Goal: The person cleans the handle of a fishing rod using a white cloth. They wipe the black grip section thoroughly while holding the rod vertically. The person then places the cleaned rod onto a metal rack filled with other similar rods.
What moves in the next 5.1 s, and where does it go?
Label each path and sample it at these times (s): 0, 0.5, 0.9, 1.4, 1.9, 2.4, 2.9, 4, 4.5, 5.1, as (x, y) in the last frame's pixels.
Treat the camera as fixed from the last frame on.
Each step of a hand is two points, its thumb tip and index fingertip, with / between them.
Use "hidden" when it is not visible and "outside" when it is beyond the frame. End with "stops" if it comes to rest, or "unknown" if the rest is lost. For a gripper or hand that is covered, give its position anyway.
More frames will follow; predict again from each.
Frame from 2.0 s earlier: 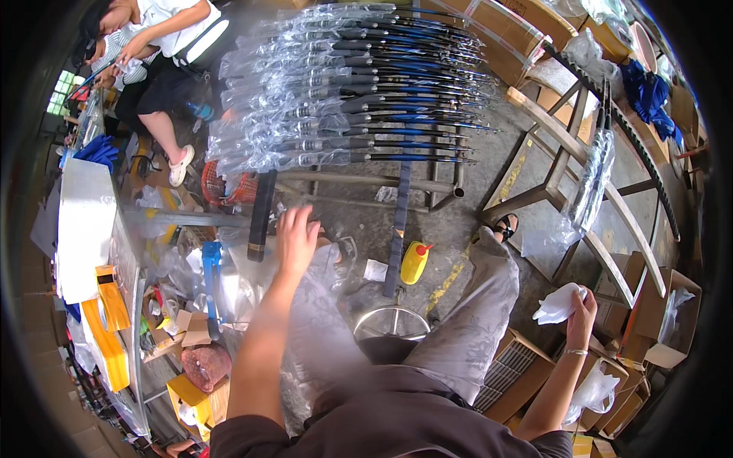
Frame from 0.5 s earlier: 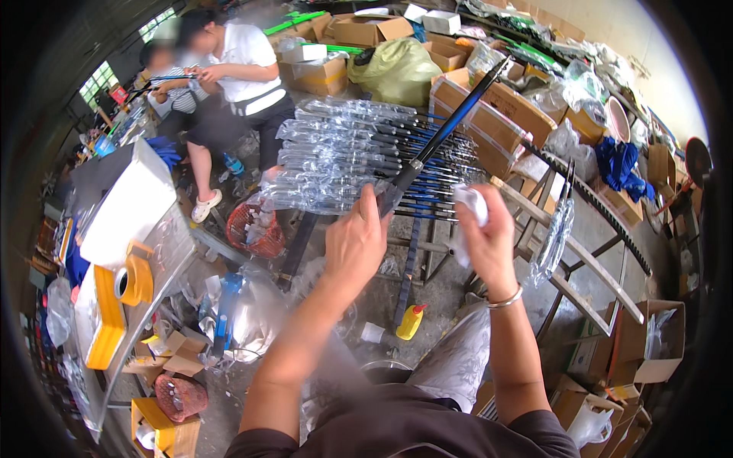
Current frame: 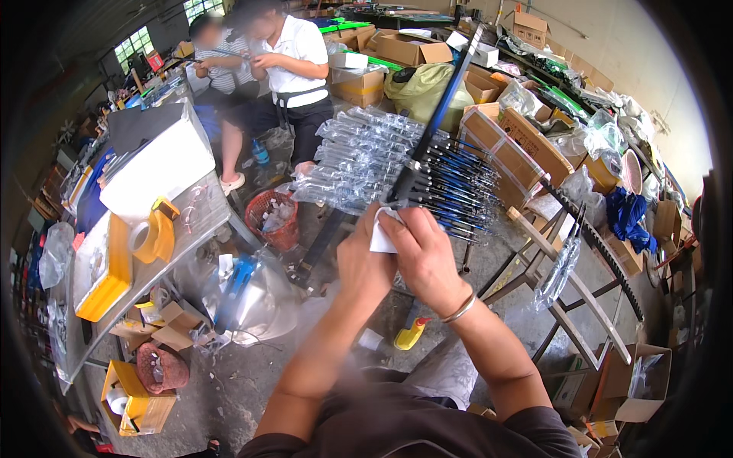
black and blue fishing rod: (412, 165) (375, 159) (369, 168) (363, 172) (349, 175) (358, 174) (367, 182) (360, 182) (349, 181) (354, 187)
white cloth: (384, 232) (366, 239) (365, 223) (367, 241) (358, 259) (367, 241) (369, 250) (391, 229) (392, 224) (403, 235)
left hand: (393, 230)/(378, 207) (367, 232)/(345, 203) (361, 240)/(348, 214) (357, 242)/(366, 234) (331, 242)/(356, 228) (332, 239)/(362, 241) (343, 242)/(368, 234) (340, 241)/(367, 246) (333, 241)/(363, 243) (340, 245)/(367, 246)
right hand: (403, 239)/(393, 208) (376, 242)/(361, 218) (368, 231)/(353, 212) (369, 248)/(356, 229) (368, 256)/(350, 240) (372, 246)/(356, 231) (376, 253)/(359, 236) (393, 200)/(386, 191) (401, 190)/(387, 189) (395, 210)/(399, 203)

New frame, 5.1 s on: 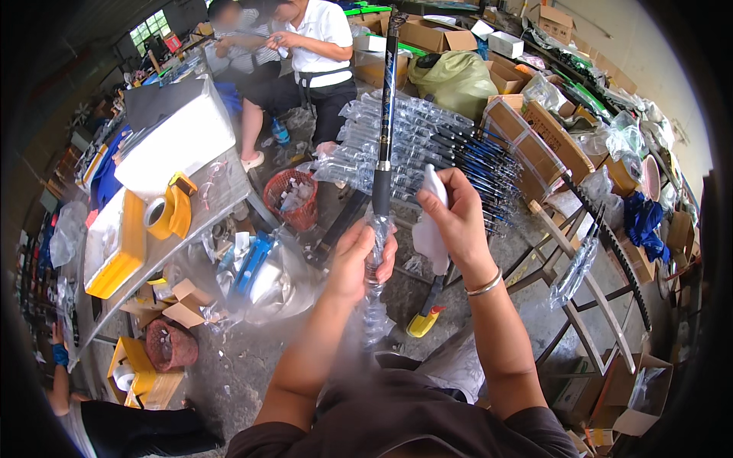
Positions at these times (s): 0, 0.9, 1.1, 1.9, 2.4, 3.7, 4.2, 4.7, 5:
black and blue fishing rod: (383, 167) (391, 182) (393, 179) (410, 178) (427, 218) (431, 222) (434, 191) (440, 190) (439, 201)
white cloth: (431, 220) (410, 173) (400, 177) (396, 188) (446, 146) (453, 133) (420, 190) (427, 182) (435, 180)
left hand: (365, 227)/(392, 229) (372, 239)/(389, 239) (375, 241)/(390, 244) (388, 246)/(402, 249) (390, 265)/(415, 274) (388, 266)/(415, 276) (407, 249)/(412, 256) (416, 260)/(413, 252) (412, 274)/(410, 266)
right hand: (424, 193)/(427, 187) (423, 183)/(409, 161) (406, 204)/(392, 182) (415, 197)/(405, 181) (464, 143)/(459, 124) (478, 136)/(468, 117) (431, 207)/(423, 190) (451, 183)/(445, 167) (450, 186)/(444, 170)

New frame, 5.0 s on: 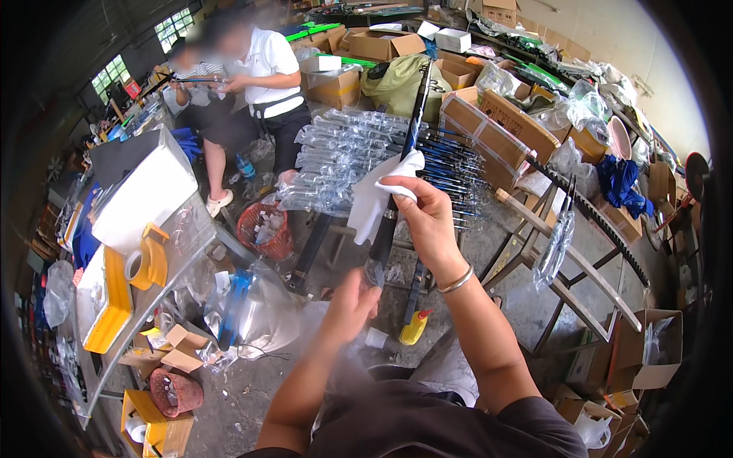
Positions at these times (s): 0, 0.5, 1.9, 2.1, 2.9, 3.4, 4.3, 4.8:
black and blue fishing rod: (392, 212) (406, 220) (367, 169) (375, 170) (367, 164) (360, 158) (356, 161) (340, 165)
white cloth: (378, 194) (414, 128) (407, 220) (385, 197) (383, 285) (381, 292) (390, 222) (383, 281)
left hand: (378, 287)/(375, 280) (374, 301)/(381, 301) (362, 264)/(363, 264) (366, 266)/(363, 266) (360, 262)/(349, 254) (355, 259)/(352, 253) (343, 260)/(368, 265) (330, 259)/(359, 264)
right hand: (394, 196)/(385, 182) (444, 128)/(434, 111) (406, 197)/(405, 189) (380, 184)/(387, 174) (383, 271)/(362, 259) (379, 273)/(359, 255) (381, 205)/(382, 187) (374, 273)/(369, 261)

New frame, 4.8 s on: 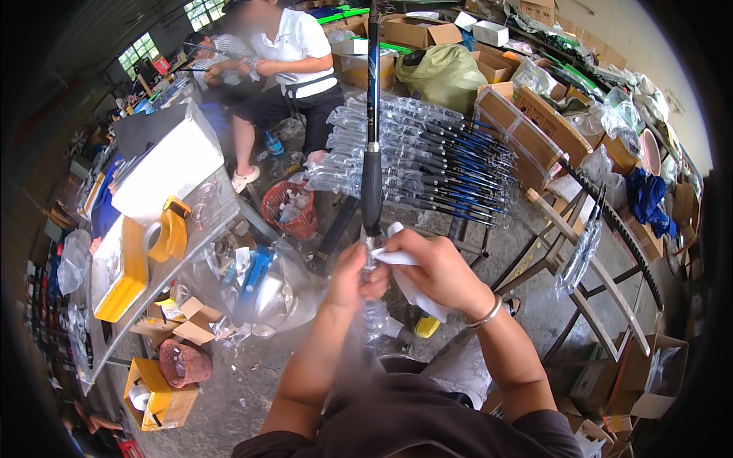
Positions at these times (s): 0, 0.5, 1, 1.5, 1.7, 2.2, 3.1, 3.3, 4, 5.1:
black and blue fishing rod: (372, 148) (328, 153) (208, 230) (131, 313) (131, 317) (133, 313) (133, 311) (132, 309) (154, 284) (182, 289)
white cloth: (407, 273) (474, 315) hidden hidden hidden hidden hidden hidden hidden (479, 311)
left hand: (355, 245)/(384, 252) (324, 253)/(352, 256) (241, 331)/(265, 322) (200, 392)/(218, 377) (199, 394)/(218, 380) (202, 391)/(220, 376) (202, 391)/(224, 380) (202, 391)/(225, 383) (216, 380)/(231, 358) (223, 372)/(251, 359)
right hand: (399, 263)/(394, 251) (469, 288)/(465, 280) (434, 285)/(432, 283) (377, 292)/(377, 292) (371, 295)/(372, 296) (371, 297)/(372, 299) (377, 295)/(378, 300) (379, 295)/(380, 299) (426, 280)/(422, 286) (478, 290)/(469, 298)

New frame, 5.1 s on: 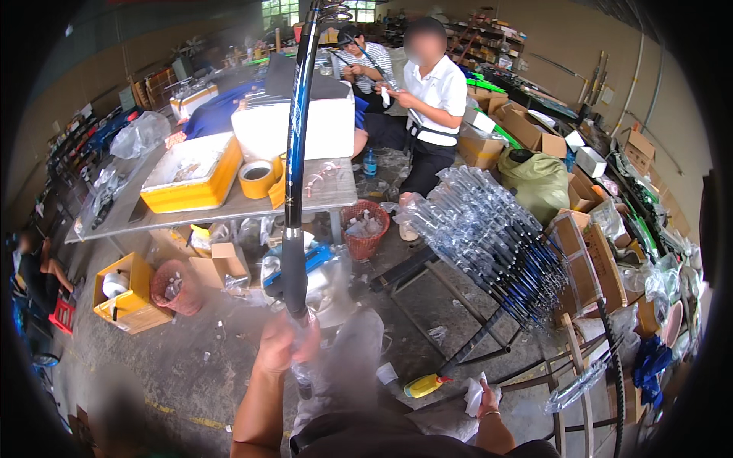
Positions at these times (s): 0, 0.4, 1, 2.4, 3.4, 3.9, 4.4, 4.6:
black and blue fishing rod: (293, 234) (312, 222) (301, 222) (277, 214) (299, 187) (315, 183) (325, 189) (339, 180)
white cloth: (474, 396) (483, 406) (498, 401) (514, 419) (510, 402) (497, 405) (481, 400) (502, 388)
left hand: (286, 326)/(311, 330) (298, 313)/(326, 317) (289, 303)/(316, 308) (277, 298)/(303, 298) (303, 279)/(322, 282) (307, 282)/(336, 285) (314, 280)/(340, 287) (326, 271)/(352, 275)
right hand: (483, 379)/(472, 382) (495, 390)/(481, 392) (518, 390)/(507, 388) (528, 411)/(529, 406) (535, 392)/(533, 386) (515, 387)/(516, 389) (499, 392)/(495, 390) (518, 380)/(511, 379)

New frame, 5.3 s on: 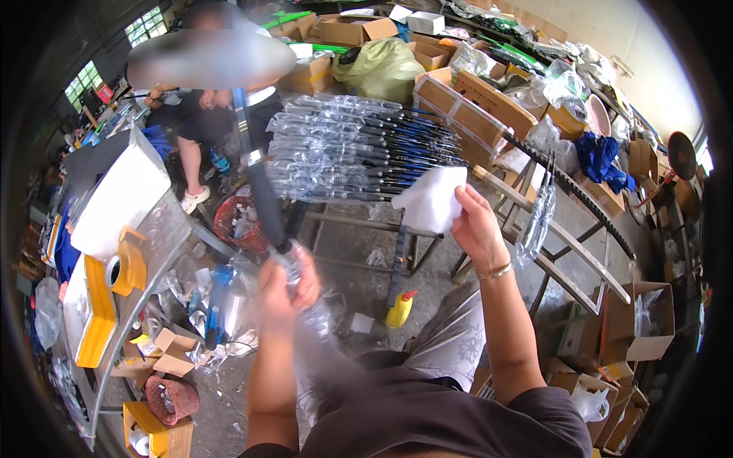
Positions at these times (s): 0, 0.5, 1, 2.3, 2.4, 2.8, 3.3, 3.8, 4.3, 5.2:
black and blue fishing rod: (253, 158) (327, 105) (338, 108) (342, 145) (340, 145) (337, 148) (337, 152) (336, 155) (342, 158) (347, 161)
white cloth: (432, 199) (460, 288) (457, 284) (345, 185) (343, 204) (340, 185) (344, 193) (347, 198) (347, 202) (351, 210)
left hand: (273, 262)/(305, 257) (326, 202)/(352, 204) (338, 200)/(362, 203) (326, 251)/(358, 255) (325, 251)/(358, 255) (321, 258)/(359, 263) (322, 258)/(358, 271) (319, 261)/(358, 277) (323, 264)/(359, 273) (327, 266)/(361, 272)
right hand: (461, 189)/(447, 181) (476, 283)/(467, 278) (477, 280)/(467, 275) (357, 195)/(332, 175) (360, 213)/(332, 193) (360, 194)/(330, 174) (361, 200)/(331, 185) (364, 211)/(335, 190) (367, 217)/(336, 196) (367, 221)/(339, 202)

